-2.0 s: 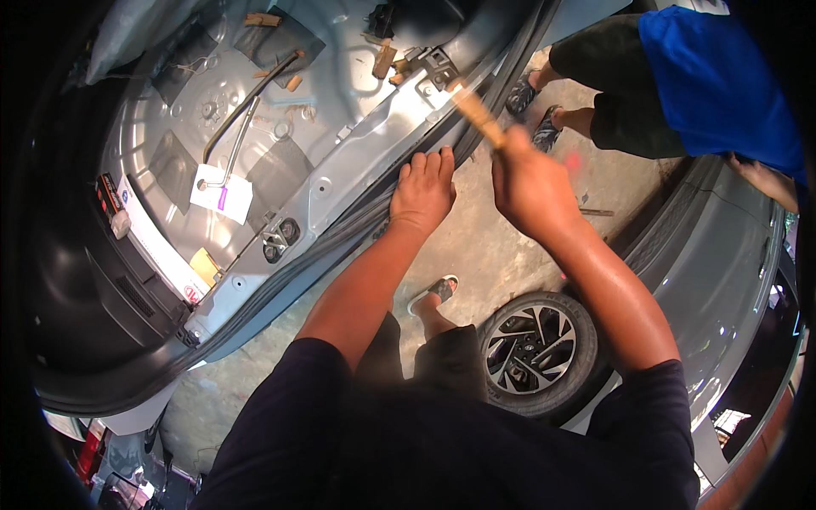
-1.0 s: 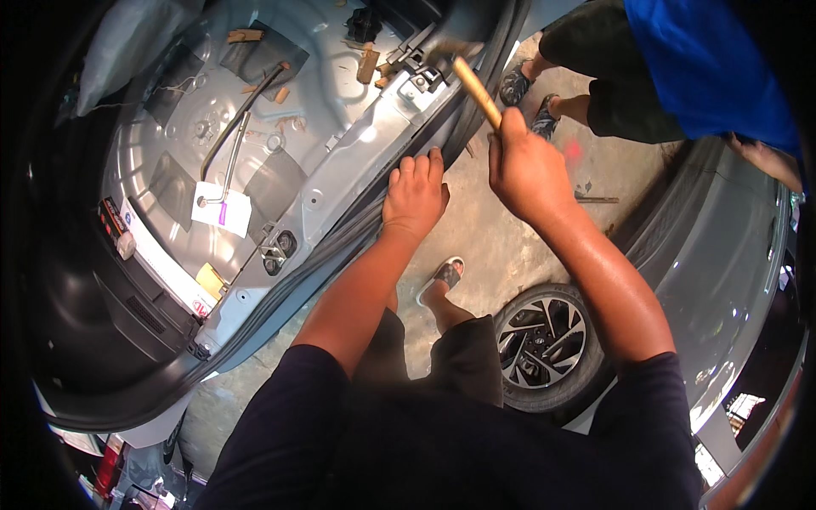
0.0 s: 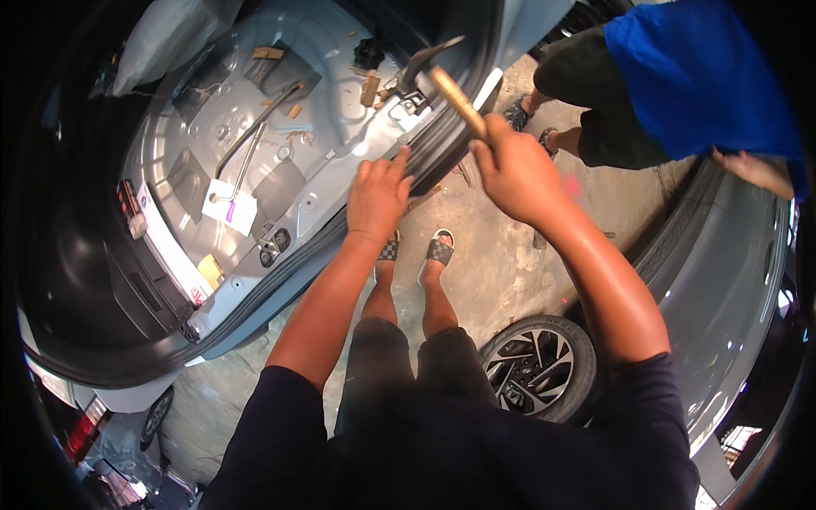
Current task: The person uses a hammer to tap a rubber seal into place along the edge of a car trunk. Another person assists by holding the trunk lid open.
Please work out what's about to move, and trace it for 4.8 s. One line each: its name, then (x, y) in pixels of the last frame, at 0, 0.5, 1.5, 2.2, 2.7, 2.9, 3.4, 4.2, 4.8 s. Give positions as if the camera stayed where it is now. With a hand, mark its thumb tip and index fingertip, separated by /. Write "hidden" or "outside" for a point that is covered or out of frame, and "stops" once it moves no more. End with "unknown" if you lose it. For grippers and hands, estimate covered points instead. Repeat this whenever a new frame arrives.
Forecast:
wooden-handled hammer: (462, 102) (552, 205) (537, 234) (528, 258) (521, 257) (509, 252) (511, 238) (497, 274) (502, 280)
black rubber trunk seal: (347, 219) (371, 202) stops
left hand: (408, 181)/(403, 148) (417, 133)/(399, 99) (417, 117)/(350, 69) (437, 40)/(402, 13) (428, 49)/(389, 15) (426, 52)/(386, 14) (426, 75)/(381, 32) (377, 138)/(333, 86) (333, 167)/(307, 156)
right hand: (479, 147)/(491, 143) (543, 241)/(541, 242) (532, 266)/(529, 264) (523, 284)/(521, 281) (515, 283)/(513, 280) (502, 283)/(500, 281) (509, 265)/(504, 258) (494, 299)/(493, 292) (497, 308)/(496, 293)

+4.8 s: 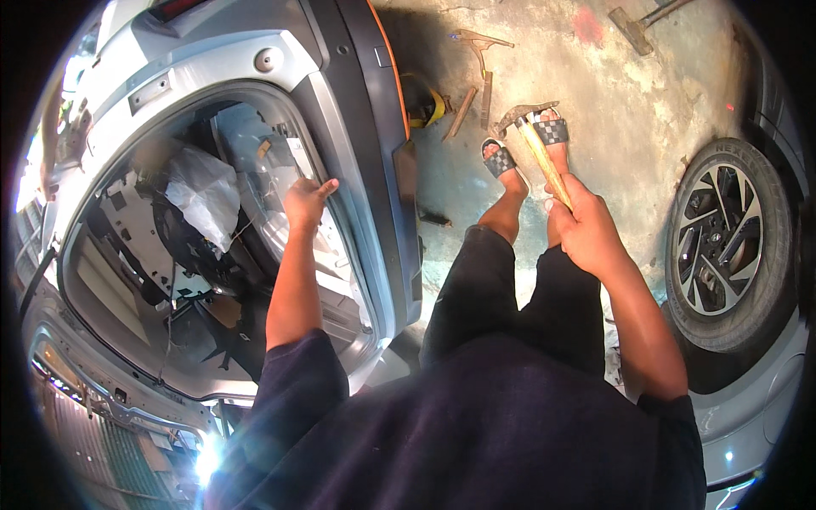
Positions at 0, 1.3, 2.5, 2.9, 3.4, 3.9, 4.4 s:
wooden-handled hammer: (544, 161) (540, 192) (573, 298) (569, 300) (572, 303) (491, 280) (359, 256)
black rubber trunk seal: (334, 219) (334, 219) (334, 219) (334, 219) (334, 219) (368, 217) (382, 209)
left hand: (337, 184)/(319, 194) (352, 214)/(311, 206) (341, 234)/(296, 234) (345, 254)/(322, 258) (315, 259)/(290, 255) (381, 246)/(367, 244) (413, 236)/(383, 234)
right hand: (552, 205)/(549, 181) (546, 231)/(544, 215) (568, 318)/(569, 311) (565, 318)/(566, 311) (568, 320)/(570, 314) (500, 308)/(503, 294) (382, 273)/(378, 260)

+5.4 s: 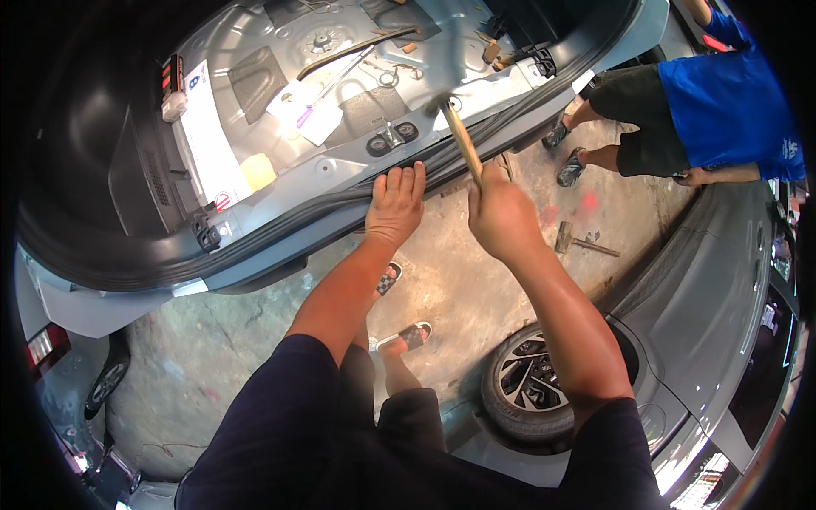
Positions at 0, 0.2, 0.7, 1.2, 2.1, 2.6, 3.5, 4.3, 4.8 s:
wooden-handled hammer: (465, 144) (480, 142) (488, 135) (496, 134) (521, 187) (526, 258) (465, 316) (473, 356) (495, 363)
black rubber trunk seal: (433, 156) (433, 154) (431, 154) (433, 153) (434, 129) (434, 129) (434, 129) (443, 145) (447, 194)
left hand: (418, 199)/(419, 164) (415, 198)/(416, 163) (412, 196)/(414, 163) (414, 197)/(414, 162) (403, 166)/(399, 135) (430, 151)/(408, 87) (490, 110)/(462, 54) (460, 125)/(458, 120) (483, 196)/(491, 174)
right hand: (472, 186)/(487, 181) (480, 181)/(495, 181) (487, 176)/(500, 178) (506, 159)/(519, 163) (519, 222)/(523, 231) (524, 289)/(520, 295) (468, 343)/(467, 342) (472, 379)/(470, 381) (487, 383)/(482, 385)

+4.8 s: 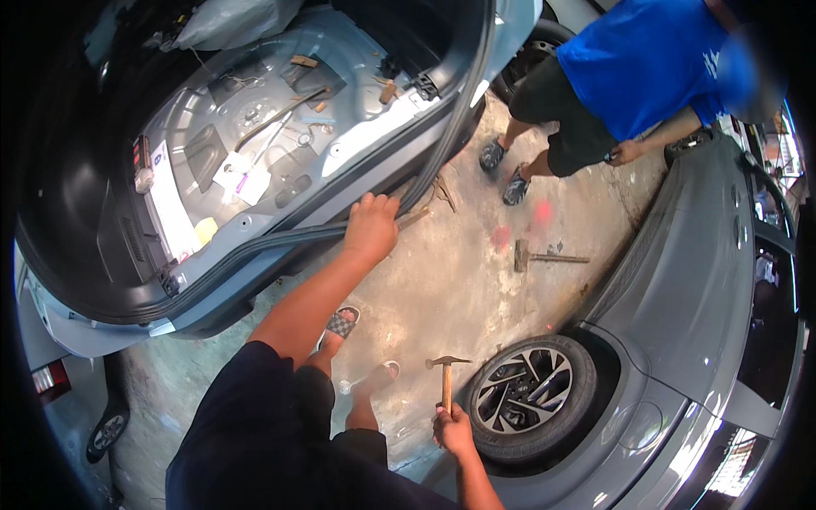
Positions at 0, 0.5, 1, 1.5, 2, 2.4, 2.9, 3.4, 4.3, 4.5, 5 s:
wooden-handled hammer: (447, 388) (451, 387) (524, 329) (403, 96) (349, 86) stops
black rubber trunk seal: (347, 228) (346, 218) (353, 210) (355, 196) (353, 183) (352, 183) (348, 181) stops
left hand: (390, 225)/(394, 204) (401, 212)/(401, 182) (380, 213)/(383, 191) (341, 232)/(333, 217) (332, 222)/(320, 214) (329, 223)/(314, 216) (331, 224)/(296, 201) (331, 229)/(316, 196) (308, 249)/(278, 209) (307, 252)/(279, 210) (327, 240)/(286, 176)
right hand: (438, 408)/(434, 410) (443, 407)/(442, 412) (498, 337)/(505, 324) (392, 91)/(394, 78) (452, 144)/(440, 136) (447, 141)/(436, 125) (443, 134)/(409, 105) (435, 148)/(386, 115) (376, 188)/(335, 147) (373, 186)/(336, 153) (378, 180)/(341, 145)

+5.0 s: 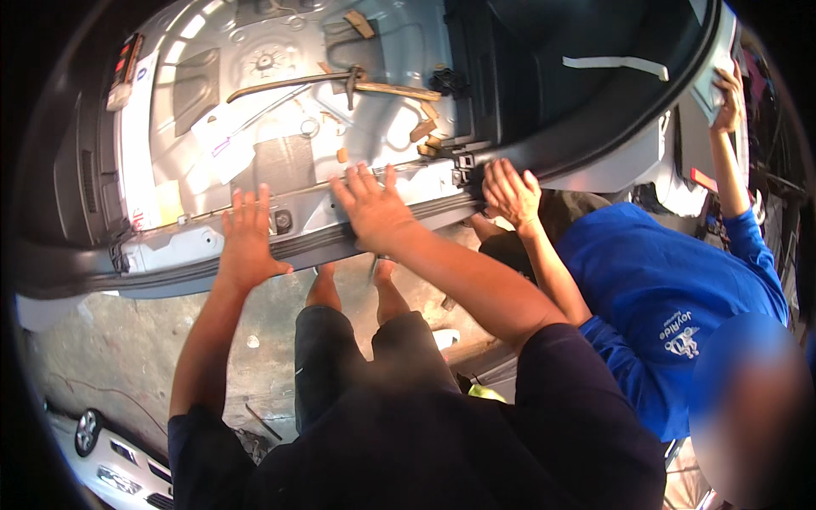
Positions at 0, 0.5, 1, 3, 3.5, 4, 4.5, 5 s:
left hand: (285, 274)/(266, 190) (367, 241)/(354, 182) (419, 223)/(404, 167) (451, 197)/(442, 141) (461, 199)/(446, 145) (463, 203)/(448, 149) stops
right hand: (358, 233)/(339, 176) (456, 199)/(439, 154) (471, 206)/(452, 143) (482, 174)/(482, 186) (505, 171)/(506, 186) (513, 173)/(511, 191) (488, 183)/(491, 197) (467, 180)/(459, 187)

